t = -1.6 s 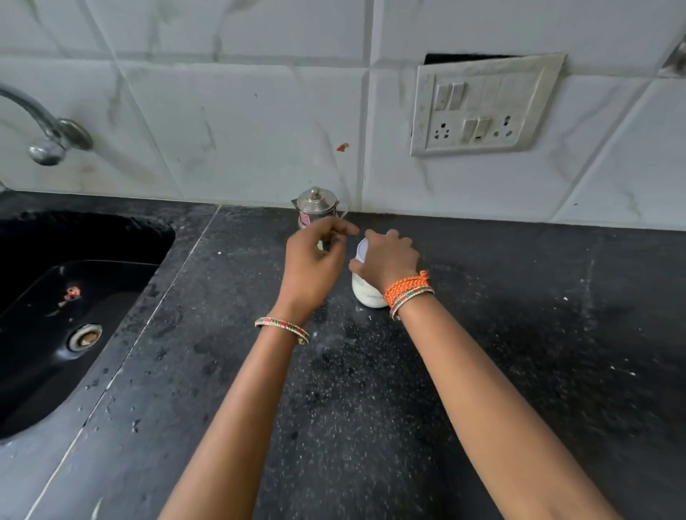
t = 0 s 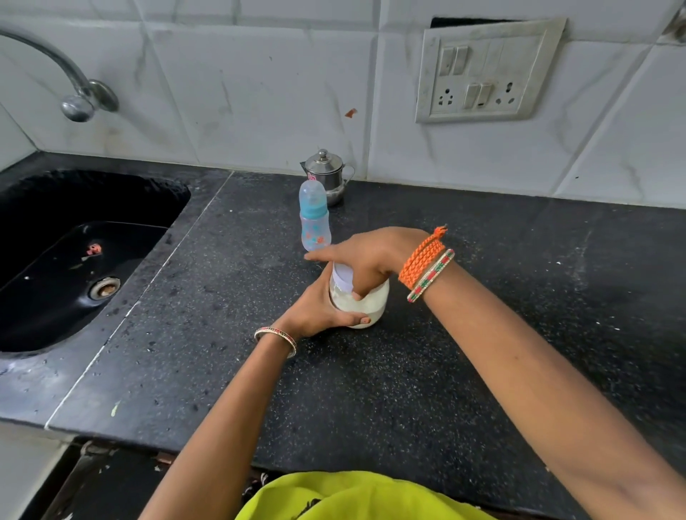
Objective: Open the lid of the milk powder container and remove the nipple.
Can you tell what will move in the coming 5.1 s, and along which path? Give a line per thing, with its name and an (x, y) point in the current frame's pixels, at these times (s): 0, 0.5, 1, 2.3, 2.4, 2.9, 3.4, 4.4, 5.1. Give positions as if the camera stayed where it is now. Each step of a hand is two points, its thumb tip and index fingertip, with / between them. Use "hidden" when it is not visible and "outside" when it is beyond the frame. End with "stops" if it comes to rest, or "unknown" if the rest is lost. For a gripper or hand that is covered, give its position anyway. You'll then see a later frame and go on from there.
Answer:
clear jar of milk powder: (360, 307) (365, 300) (364, 289) (360, 251) stops
round lavender jar lid: (345, 276) (348, 264) (350, 254) (364, 275) (353, 291) (359, 311) (341, 310) stops
translucent printed baby bottle: (315, 231) (315, 231) (315, 231) (315, 231) (315, 231) (315, 231) (313, 234) (292, 289) (293, 286)
clear domed bottle cap: (312, 193) (312, 193) (312, 193) (312, 193) (312, 193) (312, 193) (311, 192) (277, 243) (279, 220)
bottle nipple with turquoise ring: (313, 208) (313, 208) (313, 208) (313, 208) (313, 208) (313, 208) (310, 209) (283, 264) (284, 253)
left hand: (368, 323)/(352, 265) (373, 314)/(353, 265) (376, 308)/(352, 249) (339, 285)/(338, 244) (316, 282)/(324, 252) (281, 288)/(297, 269) (276, 244)/(274, 220) (288, 274)/(283, 250) (289, 271)/(287, 247)

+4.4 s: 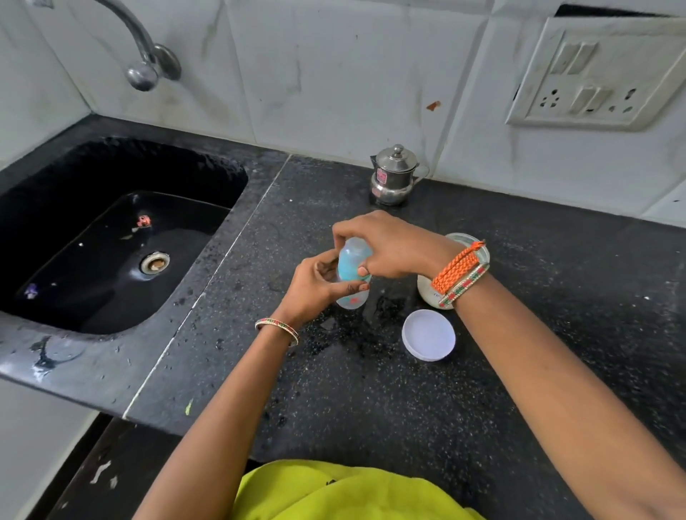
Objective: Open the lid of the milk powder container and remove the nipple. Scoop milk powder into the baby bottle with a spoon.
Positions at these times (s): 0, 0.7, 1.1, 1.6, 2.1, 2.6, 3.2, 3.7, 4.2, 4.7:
translucent printed baby bottle: (353, 293) (353, 290) (353, 290) (353, 296) (352, 295) (352, 293) (354, 278) (353, 284) (353, 283) (370, 283)
clear domed bottle cap: (355, 252) (363, 230) (380, 249) hidden hidden hidden (389, 249) stops
bottle nipple with turquoise ring: (352, 270) (356, 260) (356, 260) (350, 258) (353, 269) (347, 265) (348, 223) (341, 243) (349, 248) (349, 248)
left hand: (367, 288)/(362, 261) (368, 285)/(364, 256) (365, 287)/(359, 254) (361, 287)/(357, 256) (363, 294)/(354, 277) (362, 295)/(358, 267) (363, 295)/(357, 259) (361, 298)/(355, 260) (365, 300)/(359, 261) (385, 303)/(379, 263)
right hand: (363, 268)/(345, 256) (373, 245)/(347, 230) (388, 256)/(383, 224) (330, 270)/(356, 245) (359, 287)/(339, 276) (350, 278)/(320, 236) (348, 239)/(347, 205) (337, 261)/(337, 238) (461, 243)/(476, 246) (468, 255)/(483, 247)

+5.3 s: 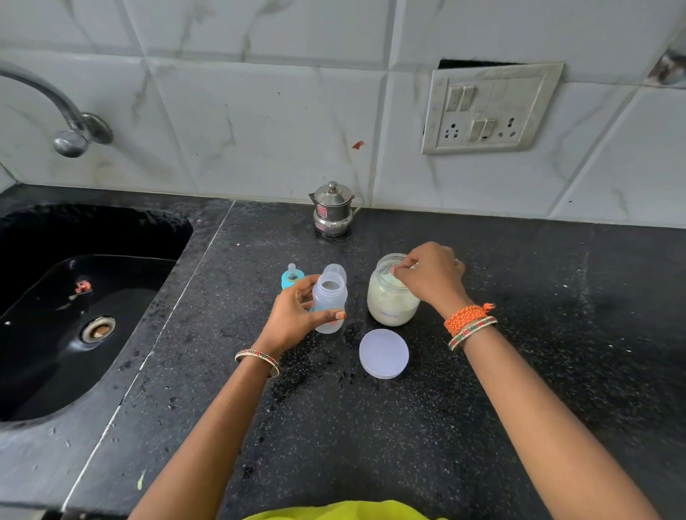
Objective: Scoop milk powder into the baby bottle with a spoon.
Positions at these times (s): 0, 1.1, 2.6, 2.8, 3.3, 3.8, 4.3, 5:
translucent printed baby bottle: (328, 303) (332, 305) (324, 295) (323, 296) (319, 294) (325, 314) (310, 317) (310, 317)
small mint measuring spoon: (396, 269) (412, 258) (340, 267) (338, 268) (358, 249) (419, 273) (393, 274) (394, 278)
left hand: (342, 316)/(331, 281) (351, 315)/(334, 280) (341, 299)/(324, 266) (339, 299)/(321, 267) (340, 296)/(321, 268) (342, 320)/(328, 288) (327, 323)/(312, 290) (327, 323)/(310, 289)
right hand: (397, 266)/(405, 277) (436, 251)/(435, 258) (375, 269)/(362, 267) (371, 269)/(359, 268) (387, 253)/(380, 249) (442, 271)/(436, 266) (391, 271)/(398, 275) (398, 254)/(398, 258)

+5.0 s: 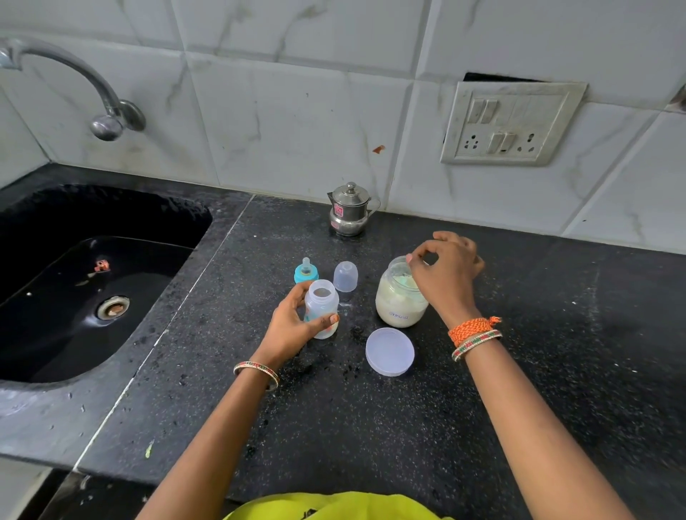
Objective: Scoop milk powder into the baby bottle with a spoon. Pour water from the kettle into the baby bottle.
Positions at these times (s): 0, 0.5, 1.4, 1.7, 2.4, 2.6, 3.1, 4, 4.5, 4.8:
translucent printed baby bottle: (322, 309) (321, 310) (321, 310) (321, 310) (301, 272) (304, 260) (309, 257) (310, 264) stops
small lidded steel kettle: (349, 210) (349, 210) (361, 223) (372, 216) (366, 229) (369, 222) (370, 227) (369, 221) (373, 216) (375, 217)
left hand: (337, 316)/(324, 282) (290, 244)/(304, 228) (313, 231)/(323, 224) (317, 275)/(311, 255) (320, 281)/(305, 253) (320, 266)/(307, 237) (323, 263)/(308, 234) (323, 271)/(308, 242) (327, 271)/(312, 244) (329, 274)/(315, 245)
right hand: (412, 255)/(412, 259) (385, 213)/(390, 203) (372, 219)/(385, 217) (387, 211)/(402, 209) (388, 210)/(399, 213) (394, 199)/(405, 198) (386, 188)/(397, 184) (376, 181)/(387, 169) (380, 176)/(393, 166) (382, 176)/(394, 163)

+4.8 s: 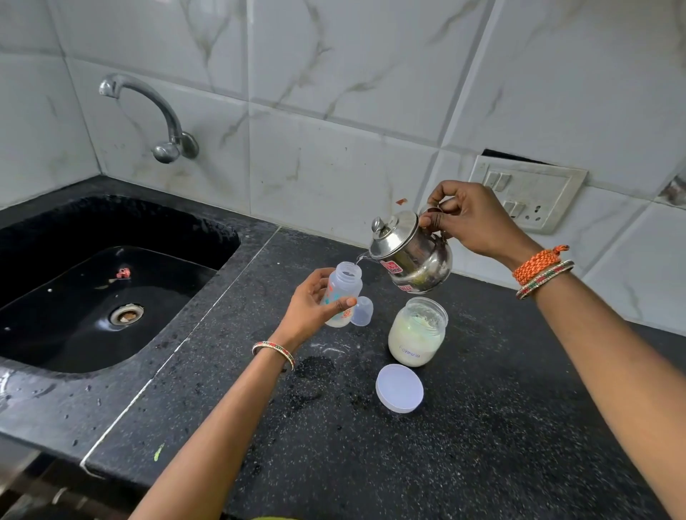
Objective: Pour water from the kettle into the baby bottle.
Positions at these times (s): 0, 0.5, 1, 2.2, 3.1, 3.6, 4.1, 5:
small lidded steel kettle: (411, 253) (415, 254) (413, 254) (409, 249) (408, 243) (414, 240) (417, 238) (421, 238)
left hand: (357, 301)/(345, 275) (358, 306)/(346, 279) (359, 310)/(345, 282) (354, 305)/(342, 278) (346, 288)/(336, 260) (349, 286)/(342, 262) (345, 286)/(347, 263) (346, 292)/(352, 270)
right hand: (417, 221)/(429, 211) (422, 223)/(430, 212) (420, 224)/(427, 212) (416, 215)/(424, 205) (414, 208)/(424, 200) (422, 205)/(431, 196) (425, 203)/(435, 195) (431, 201)/(440, 192)

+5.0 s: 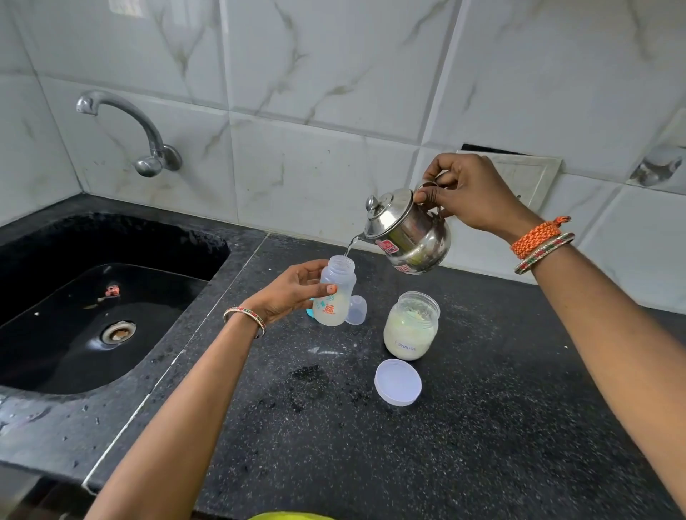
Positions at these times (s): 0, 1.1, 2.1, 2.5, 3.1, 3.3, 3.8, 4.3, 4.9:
small lidded steel kettle: (407, 233) (410, 231) (407, 230) (410, 228) (409, 242) (406, 247) (409, 246) (408, 244) (404, 264)
left hand: (338, 291)/(343, 269) (338, 295)/(342, 269) (333, 300)/(337, 271) (336, 303)/(338, 275) (345, 301)/(348, 272) (345, 296)/(349, 269) (342, 299)/(345, 272) (345, 303)/(348, 277) (340, 306)/(342, 279)
right hand: (414, 196)/(422, 188) (416, 193)/(425, 183) (413, 191)/(423, 182) (418, 189)/(425, 180) (406, 207)/(417, 196) (401, 214)/(413, 203) (400, 214)/(411, 202) (400, 212)/(410, 202) (407, 230)/(415, 222)

